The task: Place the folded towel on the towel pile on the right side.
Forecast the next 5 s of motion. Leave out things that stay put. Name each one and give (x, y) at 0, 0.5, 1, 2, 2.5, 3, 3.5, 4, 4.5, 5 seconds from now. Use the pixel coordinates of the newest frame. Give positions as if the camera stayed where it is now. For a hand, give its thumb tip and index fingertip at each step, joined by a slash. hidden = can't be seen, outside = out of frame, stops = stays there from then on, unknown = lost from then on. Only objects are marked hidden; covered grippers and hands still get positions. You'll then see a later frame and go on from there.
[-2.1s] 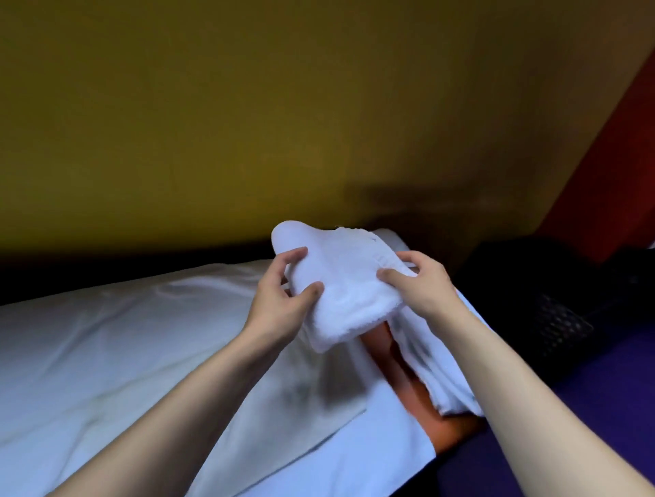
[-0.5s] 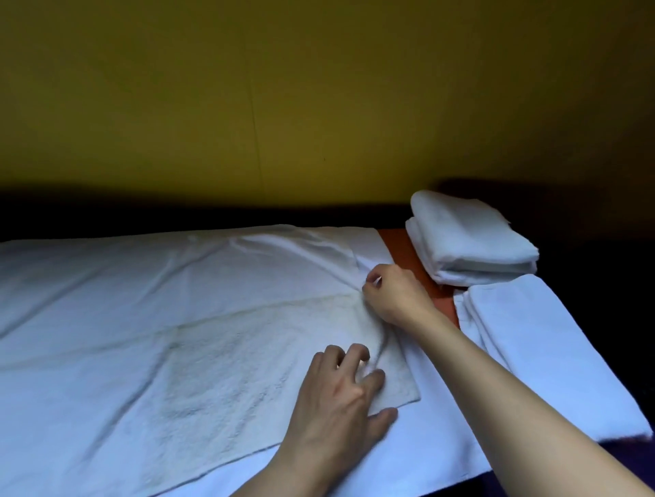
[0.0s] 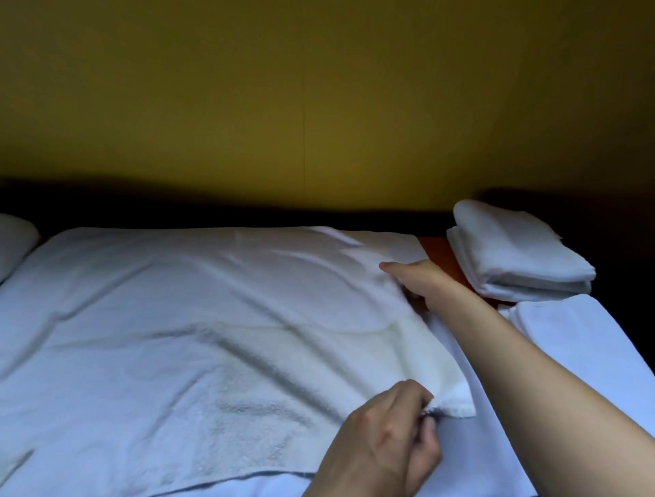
white terry hand towel: (210, 343) (195, 381) (76, 412) (36, 414) (53, 401) (30, 422) outside outside (96, 372) (73, 396)
left hand: (428, 425)/(428, 416) (436, 404)/(400, 423) (94, 479)/outside outside outside outside outside outside outside outside/(28, 401)
right hand: (380, 264)/(399, 283) (419, 234)/(420, 246) (285, 211)/(280, 223) (83, 216)/(74, 232) (91, 323)/(105, 304) (174, 493)/outside outside (133, 457)/(131, 462) (200, 276)/(208, 287) (188, 365)/(227, 377)

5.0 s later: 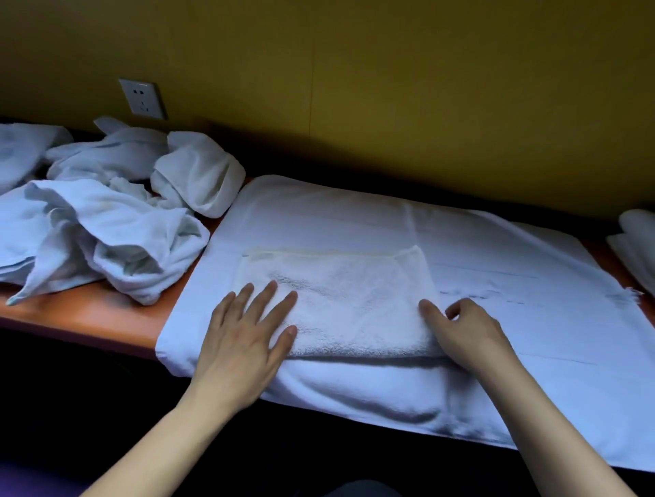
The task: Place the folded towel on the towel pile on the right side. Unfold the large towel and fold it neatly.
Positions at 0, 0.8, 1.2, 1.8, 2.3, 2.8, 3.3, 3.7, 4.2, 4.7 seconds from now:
white terry hand towel: (338, 304) (273, 275) (276, 291) (296, 291) (506, 336) outside outside outside outside outside
large white embossed towel: (450, 292) (450, 292) (450, 292) (450, 292) (450, 292) (450, 292) (450, 292) (450, 292) (450, 292) (467, 300)
left hand: (287, 330)/(286, 302) (211, 329)/(221, 309) (235, 286)/(225, 289) (252, 292)/(250, 292) (457, 315)/(436, 277) outside outside outside outside outside
right hand: (423, 301)/(444, 319) (229, 296)/(245, 297) (323, 283)/(336, 275) (335, 291)/(341, 285) (548, 340)/(539, 327) outside outside outside outside (624, 280)/(612, 292)

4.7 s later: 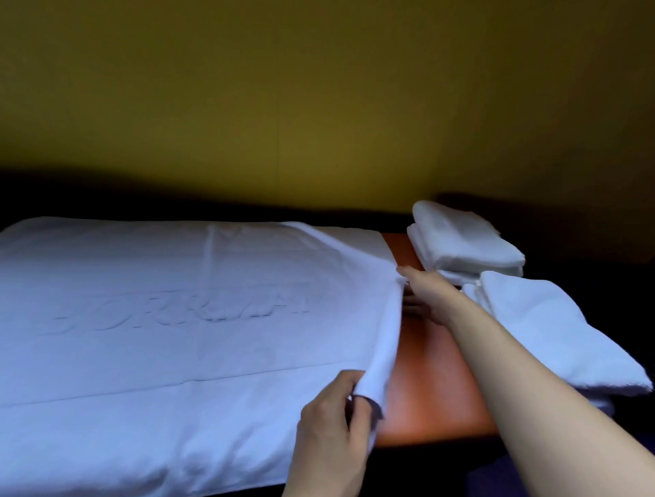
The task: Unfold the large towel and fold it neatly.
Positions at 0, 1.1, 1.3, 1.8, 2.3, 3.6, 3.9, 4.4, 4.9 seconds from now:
large white embossed towel: (189, 333) (145, 333) (77, 343) (74, 346) (95, 368) (116, 342) (103, 360) (63, 378) (38, 391)
left hand: (368, 396)/(382, 387) (340, 337)/(337, 358) (233, 314)/(259, 365) outside outside outside outside outside outside
right hand: (396, 270)/(393, 281) (418, 193)/(412, 197) (363, 178)/(356, 180) (143, 161)/(149, 152) (81, 242)/(84, 240) (79, 248)/(90, 229) (101, 318)/(113, 289) (223, 456)/(277, 444) (238, 446)/(241, 419)

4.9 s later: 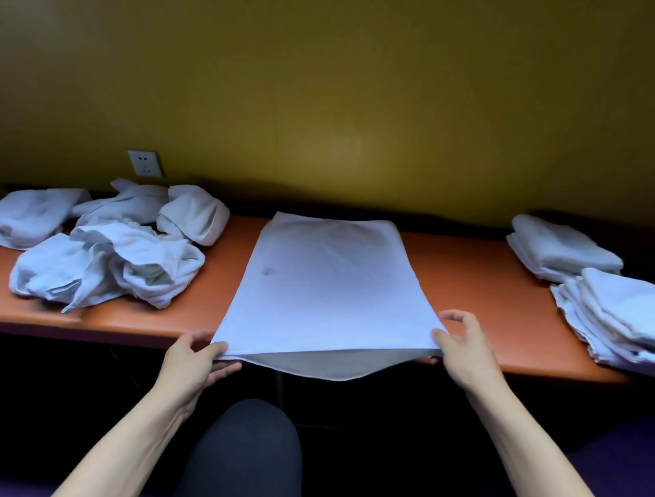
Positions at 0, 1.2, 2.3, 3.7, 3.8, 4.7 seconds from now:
large white embossed towel: (330, 292) (333, 266) (329, 260) (284, 258) (285, 259) (379, 279)
left hand: (226, 345)/(223, 334) (265, 212)/(260, 221) (328, 287)/(332, 267) unknown
right hand: (439, 332)/(439, 319) (411, 223)/(409, 236) (399, 269)/(400, 277) (324, 249)/(325, 250) (330, 254)/(335, 261) (397, 278)/(403, 275)

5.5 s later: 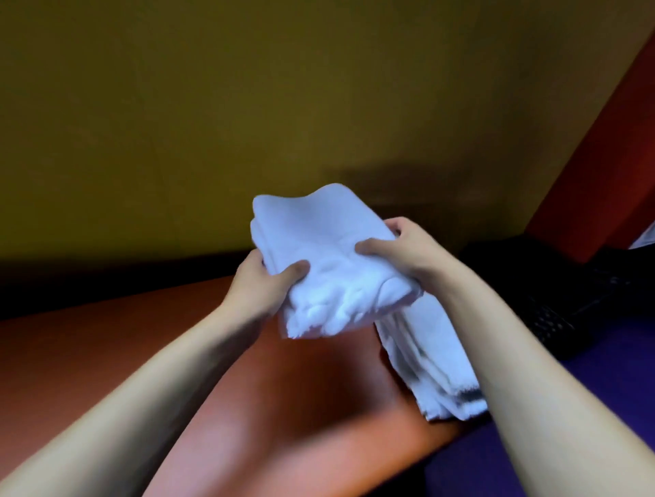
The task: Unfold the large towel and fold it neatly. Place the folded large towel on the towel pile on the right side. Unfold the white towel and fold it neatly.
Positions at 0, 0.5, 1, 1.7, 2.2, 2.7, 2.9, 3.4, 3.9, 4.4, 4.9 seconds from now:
large white embossed towel: (330, 261) (383, 232) (370, 240) (369, 233) stops
left hand: (308, 265)/(299, 257) (364, 243)/(345, 221) (356, 251)/(354, 243) (174, 339)/(178, 310) outside outside outside outside outside outside outside
right hand: (355, 248)/(368, 238) (401, 224)/(410, 211) (398, 236)/(394, 227) (229, 304)/(227, 273) outside outside outside outside outside outside outside

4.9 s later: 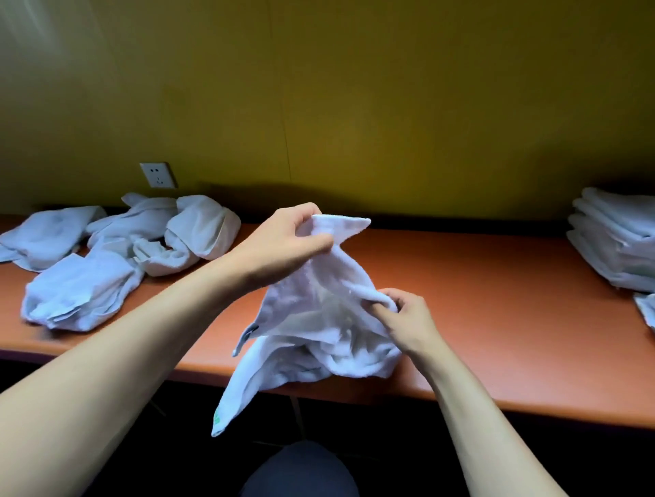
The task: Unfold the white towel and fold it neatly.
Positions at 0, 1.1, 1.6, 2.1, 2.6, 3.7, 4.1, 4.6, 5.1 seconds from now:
white towel with green lettering: (317, 313) (337, 343) (364, 357) (376, 330) (373, 316) (385, 308) (407, 322) (376, 314) (346, 306)
left hand: (325, 240)/(315, 245) (74, 141)/(71, 169) (159, 250)/(169, 262) (237, 245)/(244, 252) (289, 247)/(281, 235) (559, 413)/(554, 386) (586, 388)/(583, 379) (445, 286)/(463, 306) (275, 312)/(286, 339)
right hand: (367, 308)/(364, 306) (637, 377)/(647, 351) (639, 295)/(608, 277) (524, 261)/(516, 253) (478, 263)/(481, 254) (529, 268)/(541, 268) (573, 267)/(576, 268) (493, 209)/(492, 211) (352, 202)/(348, 199)

